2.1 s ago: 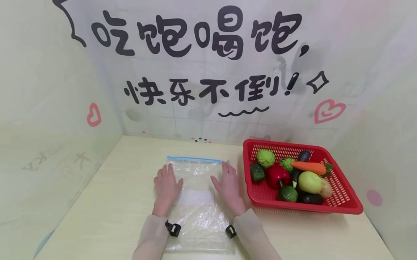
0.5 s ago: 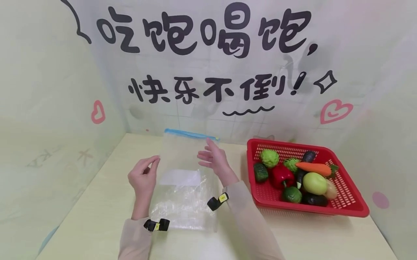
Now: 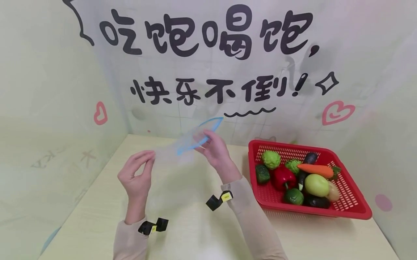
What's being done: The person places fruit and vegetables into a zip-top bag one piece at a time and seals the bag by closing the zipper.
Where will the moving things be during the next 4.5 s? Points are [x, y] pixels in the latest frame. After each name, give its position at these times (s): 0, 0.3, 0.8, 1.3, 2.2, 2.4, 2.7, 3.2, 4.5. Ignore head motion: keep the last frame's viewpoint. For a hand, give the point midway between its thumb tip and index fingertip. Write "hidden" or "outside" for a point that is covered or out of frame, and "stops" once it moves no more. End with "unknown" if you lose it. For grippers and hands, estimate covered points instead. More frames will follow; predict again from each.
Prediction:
clear zip-top bag with blue zipper: [177, 153] [182, 152] [189, 166] [178, 181] [174, 182] [175, 180] [175, 181] [175, 180] [178, 178]
left hand: [149, 154] [152, 162] [168, 181] [198, 188] [187, 171] [180, 164] [181, 166] [191, 172] [194, 171]
right hand: [197, 131] [203, 128] [211, 147] [206, 169] [207, 182] [209, 183] [208, 184] [208, 187] [291, 165]

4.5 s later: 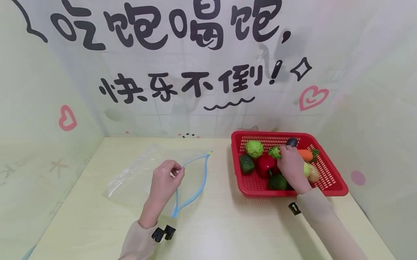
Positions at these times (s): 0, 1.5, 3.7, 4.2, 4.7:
orange carrot: [302, 155] [304, 152] hidden [140, 186] [139, 184]
right hand: [274, 153] [298, 148] unknown

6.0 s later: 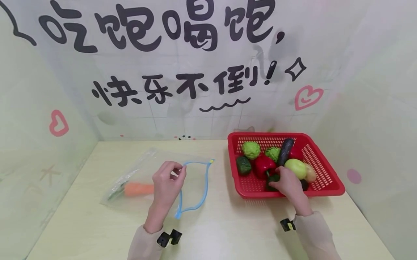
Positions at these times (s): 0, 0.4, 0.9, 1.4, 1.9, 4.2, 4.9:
dark green avocado: [273, 181] [272, 181] [273, 181] [274, 172] [242, 172] hidden hidden
right hand: [267, 178] [266, 183] [267, 184] [267, 172] [236, 172] unknown

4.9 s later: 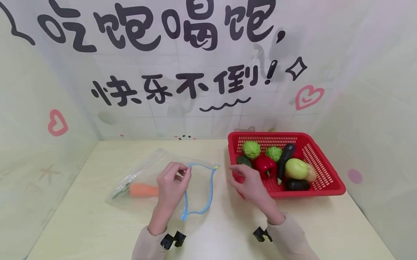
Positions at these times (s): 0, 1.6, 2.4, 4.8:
pale green round fruit: [296, 169] [295, 167] [290, 159] [157, 177]
right hand: [222, 174] [288, 166] [285, 159] [174, 186]

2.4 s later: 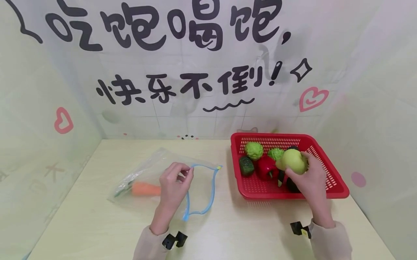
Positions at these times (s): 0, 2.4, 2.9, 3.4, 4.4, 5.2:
pale green round fruit: [294, 161] [158, 176] [157, 182] [154, 194] stops
right hand: [288, 161] [175, 186] unknown

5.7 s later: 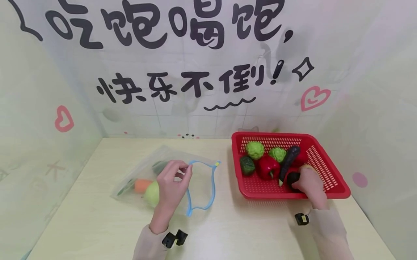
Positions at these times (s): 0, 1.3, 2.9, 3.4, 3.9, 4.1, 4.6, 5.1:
black oval avocado: [295, 181] [223, 180] hidden hidden hidden hidden hidden hidden
right hand: [290, 180] [220, 179] [175, 173] [185, 189] [233, 172] [250, 164] [261, 163] [262, 167]

